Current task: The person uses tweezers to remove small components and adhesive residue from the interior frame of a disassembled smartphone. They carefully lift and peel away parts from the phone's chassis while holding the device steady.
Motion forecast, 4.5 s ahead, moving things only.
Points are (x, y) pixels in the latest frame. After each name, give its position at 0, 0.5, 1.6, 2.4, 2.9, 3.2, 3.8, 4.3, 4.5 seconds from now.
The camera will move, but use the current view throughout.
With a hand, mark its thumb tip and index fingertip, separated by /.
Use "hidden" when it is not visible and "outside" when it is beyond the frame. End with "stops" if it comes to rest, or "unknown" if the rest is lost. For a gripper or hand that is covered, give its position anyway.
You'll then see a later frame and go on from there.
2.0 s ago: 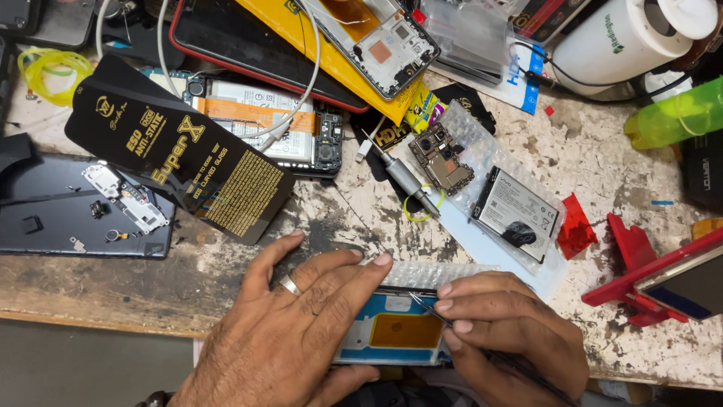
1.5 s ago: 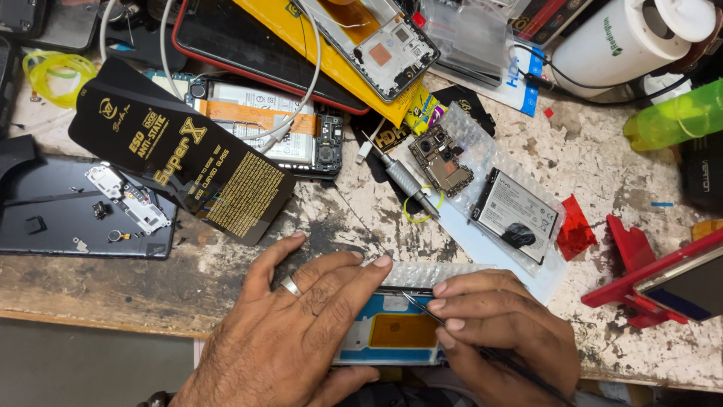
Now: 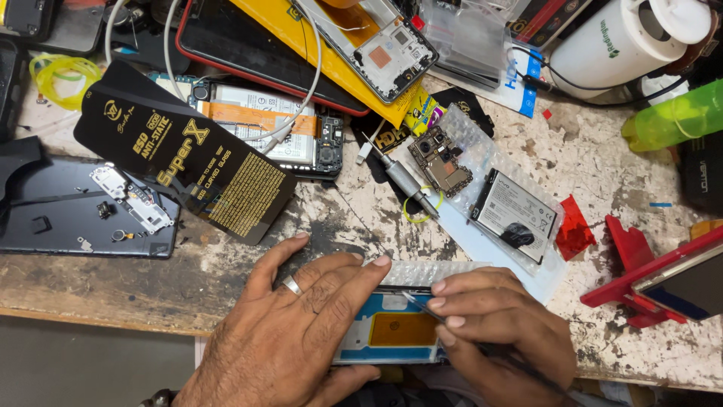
phone chassis with blue adhesive and orange patch: (398, 328) (396, 328) (396, 330) (396, 329) (414, 326) (433, 319) (434, 317) (430, 307) (430, 304)
black tweezers: (477, 345) (476, 345) (477, 342) (474, 341) (523, 351) (552, 380) (479, 382) (454, 367) (450, 366)
bubble wrap sheet: (421, 274) (421, 274) (421, 274) (421, 274) (421, 274) (434, 257) (423, 259) (423, 252) (423, 252)
left hand: (367, 379)/(375, 260) (368, 377)/(373, 260) (369, 378)/(374, 259) (374, 379)/(374, 257) (394, 387)/(386, 269) (421, 378)/(390, 262) (421, 369)/(379, 273) (416, 361)/(378, 270) (416, 357)/(380, 270)
right hand: (435, 324)/(457, 324) (434, 324)/(455, 321) (434, 322)/(455, 322) (430, 324)/(448, 321) (479, 325)/(501, 317) (505, 348)/(519, 333) (439, 339)/(457, 331) (423, 328)/(436, 323) (418, 330)/(429, 322)

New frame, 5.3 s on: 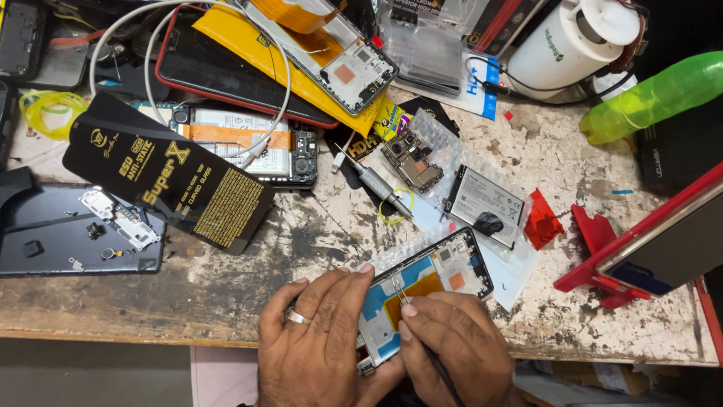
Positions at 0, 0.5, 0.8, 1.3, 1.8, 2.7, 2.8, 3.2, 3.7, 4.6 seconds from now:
phone chassis with blue adhesive and orange patch: (410, 297) (411, 296) (411, 297) (410, 298) (411, 299) (412, 300) (412, 300) (410, 306) (396, 317) (398, 322)
black tweezers: (433, 355) (434, 352) (432, 355) (433, 354) (436, 356) (436, 358) (442, 352) (476, 365) (414, 315) (447, 294)
left hand: (405, 353)/(361, 268) (406, 353)/(362, 268) (405, 354)/(362, 270) (404, 351)/(360, 269) (402, 354)/(362, 271) (401, 353)/(361, 269) (403, 351)/(361, 269) (408, 354)/(358, 272) (408, 361)/(359, 274) (412, 366)/(359, 276)
right hand: (403, 323)/(413, 310) (407, 322)/(417, 310) (402, 326)/(410, 314) (404, 328)/(412, 313) (405, 325)/(414, 312) (406, 325)/(414, 315) (410, 322)/(420, 311) (425, 321)/(428, 308) (398, 318)/(392, 299) (418, 285)/(427, 288)

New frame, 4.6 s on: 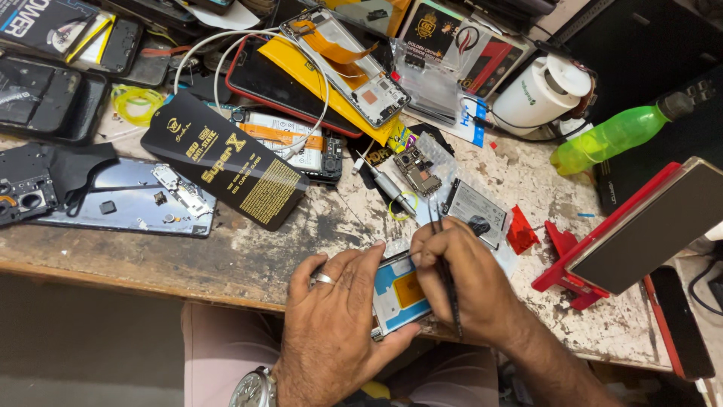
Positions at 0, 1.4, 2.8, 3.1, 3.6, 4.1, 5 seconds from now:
phone chassis with blue adhesive and orange patch: (404, 289) (422, 288) (414, 277) stops
black tweezers: (445, 269) (583, 378) (433, 322) (434, 321) (427, 324) (429, 320) (422, 319)
left hand: (414, 332)/(374, 247) (400, 340)/(350, 242) (390, 322)/(360, 251) (391, 322)/(361, 252) (389, 322)/(361, 250) (391, 321)/(362, 251) (395, 319)/(360, 254)
right hand: (420, 265)/(429, 261) (564, 325)/(535, 301) (408, 297)/(416, 285) (409, 295)/(417, 283) (403, 302)/(411, 288) (405, 297)/(414, 281) (400, 296)/(406, 279)

